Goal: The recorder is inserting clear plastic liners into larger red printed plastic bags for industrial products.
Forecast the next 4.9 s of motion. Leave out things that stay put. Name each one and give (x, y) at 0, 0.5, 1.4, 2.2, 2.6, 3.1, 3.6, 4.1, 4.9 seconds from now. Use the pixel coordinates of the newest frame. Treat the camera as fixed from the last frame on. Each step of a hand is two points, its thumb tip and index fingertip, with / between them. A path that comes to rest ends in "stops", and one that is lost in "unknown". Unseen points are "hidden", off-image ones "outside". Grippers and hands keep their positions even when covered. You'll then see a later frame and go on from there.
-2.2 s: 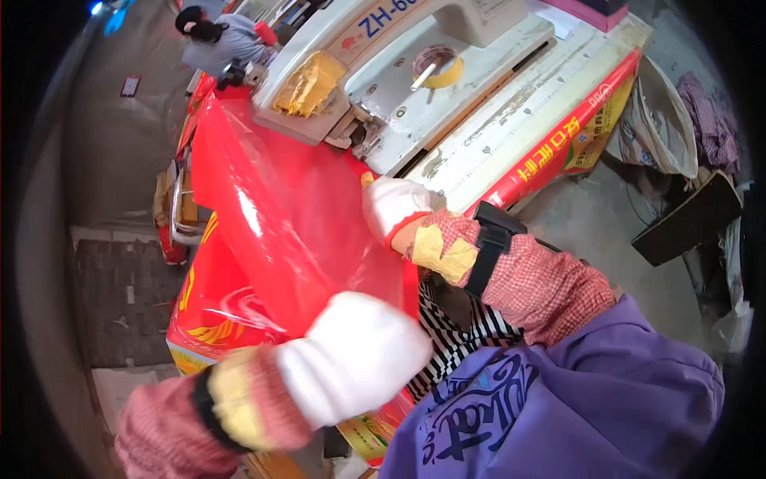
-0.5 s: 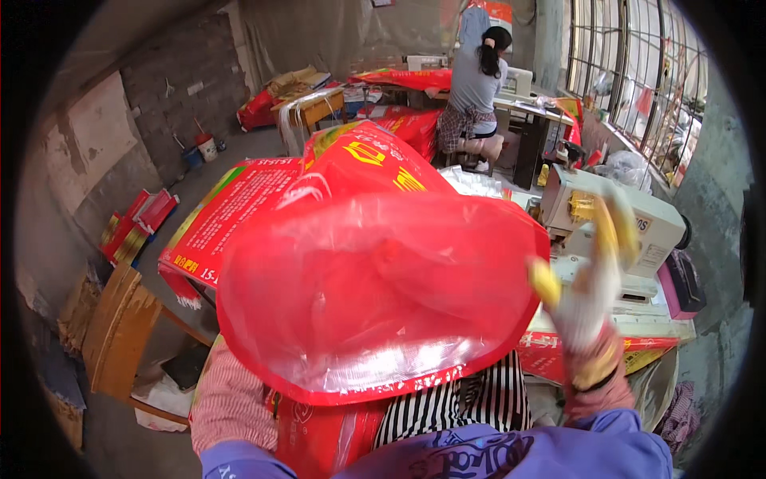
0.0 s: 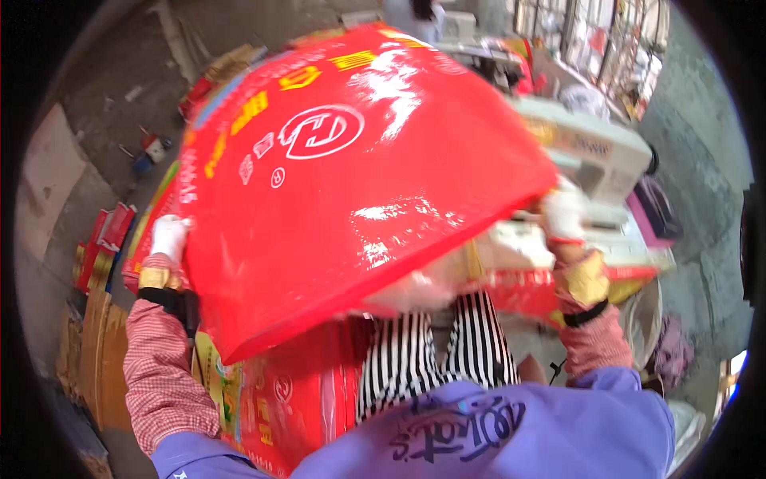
red printed plastic bag: (347, 180) (302, 295) (272, 381) (295, 377) (328, 340) stops
clear plastic liner: (410, 201) (410, 201) (410, 201) (410, 201) (410, 201) (389, 196) (402, 206) (340, 173) (389, 195)
left hand: (190, 220)/(185, 229) (239, 407)/(244, 396) outside (315, 455)/(290, 463) (352, 238)/(346, 221) (339, 196)/(341, 194) (370, 206)/(366, 202) (322, 168)/(320, 170) (353, 179)/(351, 185)
right hand: (541, 180)/(540, 164) (502, 282)/(516, 268) (380, 313)/(382, 316) (368, 317)/(369, 321) (423, 209)/(415, 207) (407, 179)/(401, 186) (372, 202)/(376, 206) (374, 176)/(372, 181) (363, 189)/(366, 186)

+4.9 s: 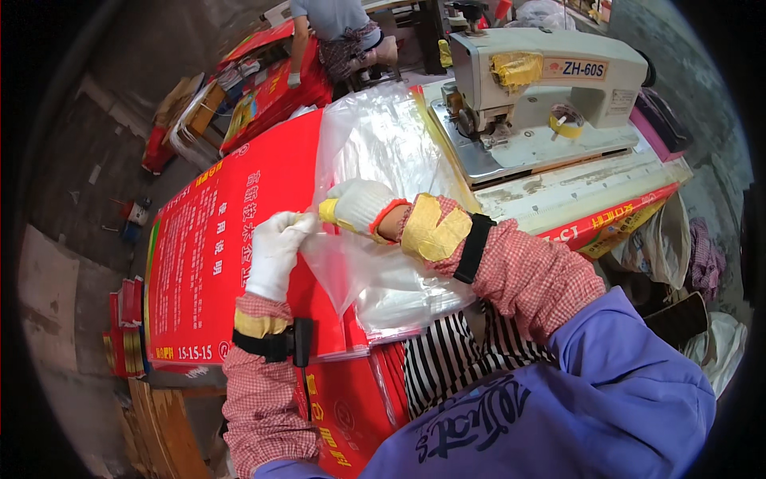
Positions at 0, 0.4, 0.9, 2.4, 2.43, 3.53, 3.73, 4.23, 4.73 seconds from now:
red printed plastic bag: (233, 239) (232, 252) (238, 241) (359, 237) (351, 251) (340, 294) (343, 297) (444, 273) (458, 255)
clear plastic liner: (365, 210) (279, 216) (342, 289) (386, 173) (377, 177) (344, 235) (352, 179) (473, 237) (485, 228)
left hand: (310, 216)/(310, 222) (215, 230)/(223, 234) (320, 360)/(323, 364) outside outside (309, 11)/(313, 1) (352, 30)/(342, 31) (424, 131)/(430, 129) (443, 127)/(442, 122)
right hand: (329, 220)/(332, 212) (349, 228)/(351, 218) (319, 201)/(321, 198) (416, 331)/(411, 329) (429, 311)/(424, 310) (423, 268)/(425, 253) (418, 254)/(418, 247) (548, 300)/(536, 284) (545, 315)/(536, 306)

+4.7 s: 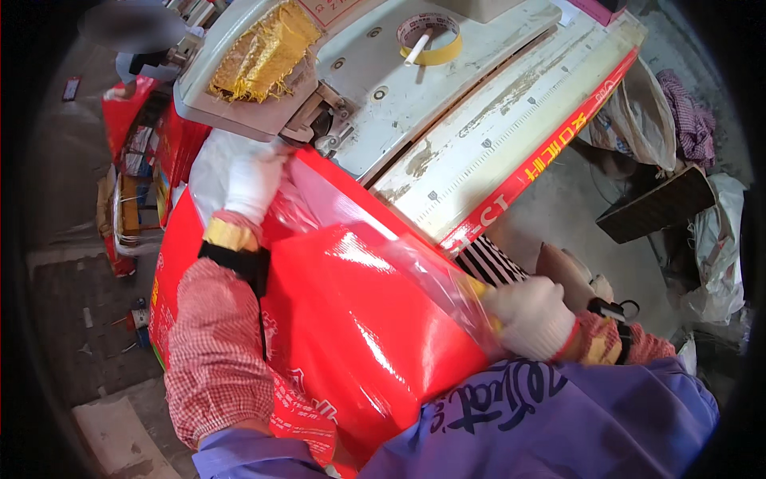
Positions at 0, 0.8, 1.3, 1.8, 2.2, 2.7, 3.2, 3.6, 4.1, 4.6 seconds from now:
red printed plastic bag: (353, 317) (218, 228) (237, 283) (256, 263) (260, 280) (250, 287) (239, 200) (206, 215) (222, 279) (249, 277)
clear plastic liner: (383, 245) (376, 297) (290, 296) (344, 273) (342, 279) (332, 275) (307, 170) (259, 182) hidden hidden
left hand: (281, 148)/(278, 141) (386, 316)/(445, 237) (287, 448)/(229, 409) (387, 411)/(371, 406) (409, 399)/(380, 394) (413, 409)/(377, 400) (349, 345)/(313, 318) (304, 326)/(270, 289) (410, 406)/(409, 397) (381, 445)/(371, 431)
right hand: (492, 324)/(481, 308) (332, 214)/(324, 207) (344, 213)/(333, 192) (368, 203)/(340, 187) (357, 231)/(346, 177) (343, 243)/(351, 203) (385, 207)/(389, 201) (325, 255)/(320, 241) (335, 219)/(309, 216) (341, 240)/(336, 239)

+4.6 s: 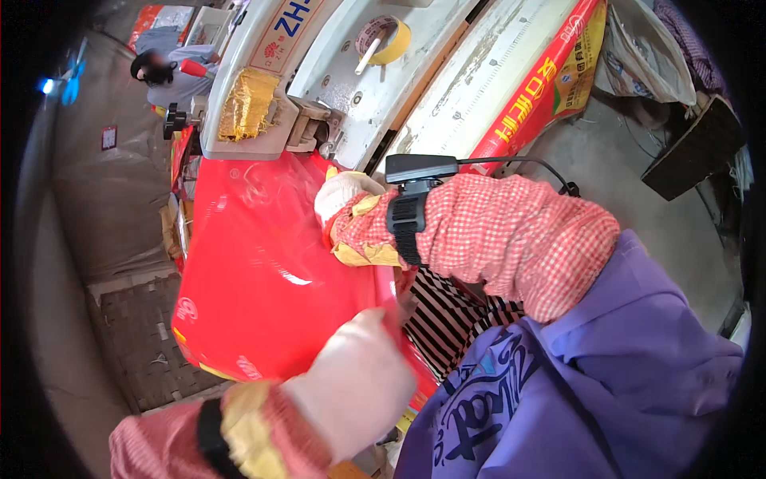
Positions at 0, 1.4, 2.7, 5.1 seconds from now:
red printed plastic bag: (269, 257) (299, 303) (285, 238) (390, 423)
left hand: (363, 389)/(360, 378) (295, 260)/(311, 234) (366, 351)/(359, 311) (484, 457)/(485, 446)
right hand: (349, 224)/(348, 225) (340, 213)/(344, 207) (394, 240)/(392, 228) (377, 356)/(371, 342)

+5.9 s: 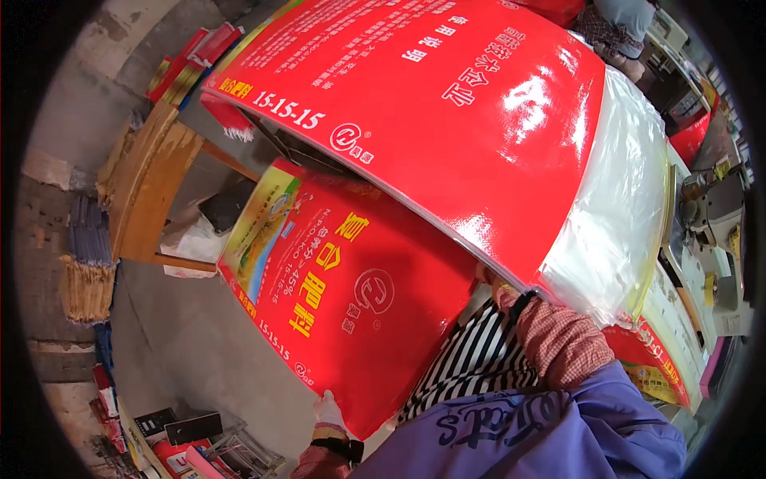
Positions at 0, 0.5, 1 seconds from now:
red printed plastic bag: (341, 287) (362, 291) (362, 291)
left hand: (328, 389)/(330, 392) (349, 278)/(336, 260) (569, 178)/(564, 167)
right hand: (460, 282)/(460, 281) (482, 321)/(470, 321) (617, 242)/(610, 222)

